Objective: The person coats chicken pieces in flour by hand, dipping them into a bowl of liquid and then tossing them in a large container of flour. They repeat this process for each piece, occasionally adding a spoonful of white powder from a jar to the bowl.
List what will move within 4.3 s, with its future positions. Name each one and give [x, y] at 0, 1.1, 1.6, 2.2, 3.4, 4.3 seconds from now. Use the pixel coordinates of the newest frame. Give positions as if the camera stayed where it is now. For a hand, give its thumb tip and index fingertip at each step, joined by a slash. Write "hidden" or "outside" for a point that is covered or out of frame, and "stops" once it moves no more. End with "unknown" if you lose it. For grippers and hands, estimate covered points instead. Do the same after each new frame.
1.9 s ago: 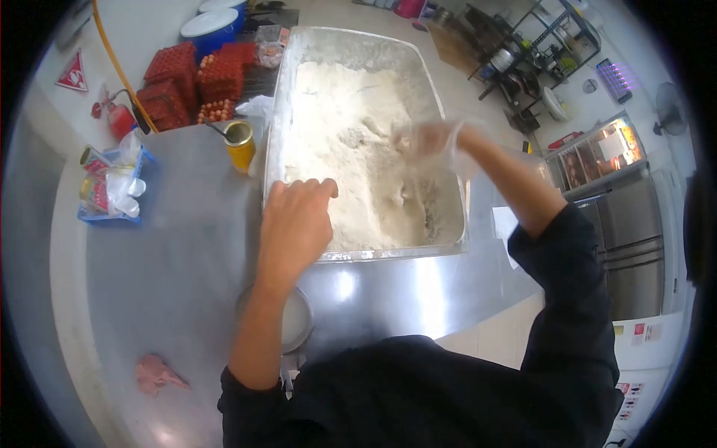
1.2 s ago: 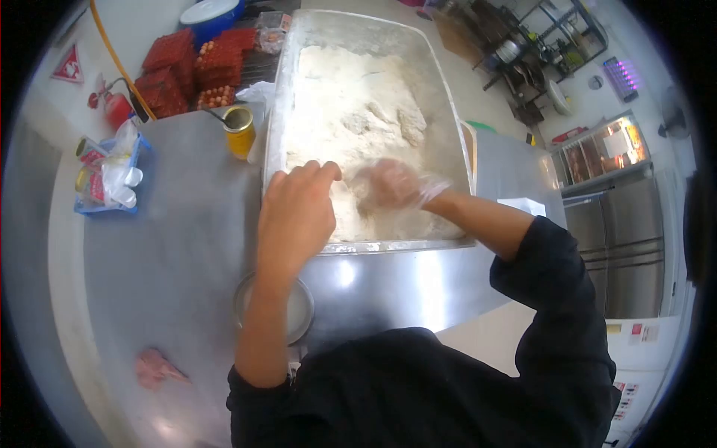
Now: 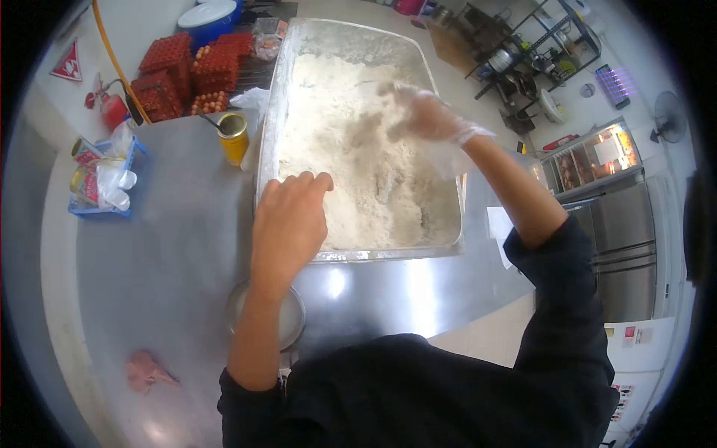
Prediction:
flour-coated chicken pieces: [381, 162] [360, 138] [351, 125] [349, 137] [365, 116] [349, 150]
large metal tub of flour: [356, 143] [352, 142] [352, 141] [353, 137] [364, 138] [367, 134]
left hand: [313, 200]/[325, 189] [313, 200]/[324, 191] [314, 200]/[325, 192] [311, 202]/[324, 190] [310, 206]/[324, 197] [294, 195]/[302, 183]
right hand: [391, 137]/[387, 104] [367, 182]/[365, 152] [378, 204]/[364, 179] [341, 142]/[334, 118] [373, 138]/[369, 102] [333, 157]/[327, 132]

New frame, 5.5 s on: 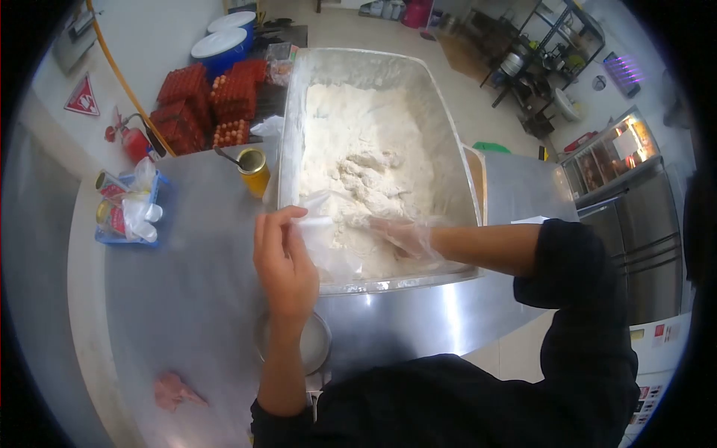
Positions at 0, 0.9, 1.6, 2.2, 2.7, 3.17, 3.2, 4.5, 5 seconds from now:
flour-coated chicken pieces: [367, 175] [357, 161] [365, 206] [373, 162] [377, 215] hidden hidden [367, 211] [361, 189]
large metal tub of flour: [373, 172] [366, 167] [358, 173] [366, 175] [365, 177] [376, 175] stops
left hand: [291, 228]/[301, 213] [295, 228]/[304, 216] [297, 234]/[304, 220] [297, 232]/[305, 221] [300, 235]/[305, 222] [300, 232]/[307, 223] [301, 232]/[307, 223] [303, 236]/[310, 227] [310, 233]/[318, 225]
right hand: [360, 222]/[358, 236] [351, 171]/[349, 145] [370, 242]/[365, 192] [384, 186]/[385, 157] [400, 256]/[390, 242] [363, 190]/[355, 162] [353, 193]/[345, 162] [397, 153]/[393, 140] [351, 224]/[350, 186]

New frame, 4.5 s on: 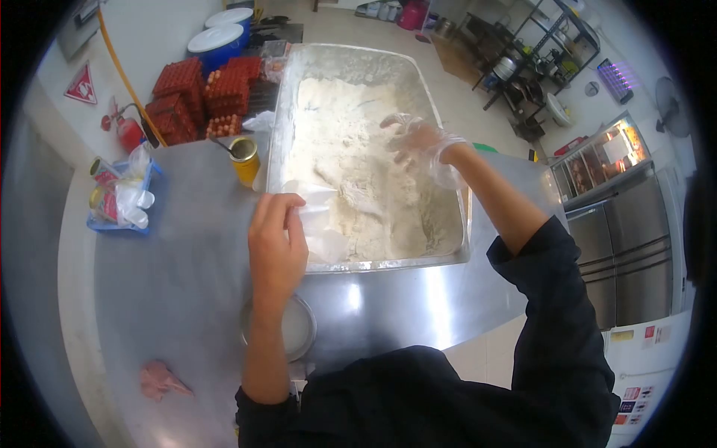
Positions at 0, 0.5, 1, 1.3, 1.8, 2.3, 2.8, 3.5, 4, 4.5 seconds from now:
flour-coated chicken pieces: [352, 190] [348, 173] [365, 147] [357, 157] [357, 157] [343, 152] [333, 167] [390, 161] [361, 213] [363, 208]
clear plastic sheet: [315, 218] [321, 217] [318, 213] [318, 218] [316, 213] [318, 215] [324, 214] [323, 219] [322, 225] [327, 231]
left hand: [291, 213]/[298, 204] [298, 211]/[306, 203] [294, 211]/[300, 201] [290, 213]/[299, 200] [291, 211]/[298, 200] [293, 210]/[301, 200] [297, 212]/[303, 201] [295, 212]/[302, 205] [294, 215]/[301, 209] [303, 220]/[311, 215]
right hand: [383, 141]/[381, 130] [338, 210]/[338, 174] [371, 164]/[360, 139] [374, 251]/[375, 232] [343, 219]/[342, 202] [333, 150]/[332, 133] [352, 206]/[323, 170] [396, 181]/[377, 157] [364, 246]/[345, 211] [372, 223]/[373, 194]

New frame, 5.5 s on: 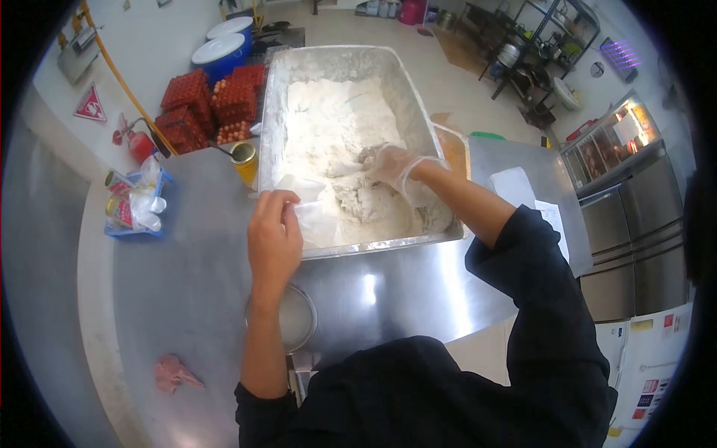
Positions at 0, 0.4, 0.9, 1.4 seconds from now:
flour-coated chicken pieces: [356, 179] [354, 177] [360, 189] [366, 197]
large metal tub of flour: [352, 152] [348, 153] [337, 155] [338, 156]
right hand: [368, 178]/[361, 164] [361, 181]/[350, 165] [360, 162]/[354, 156] [371, 195]/[361, 179]

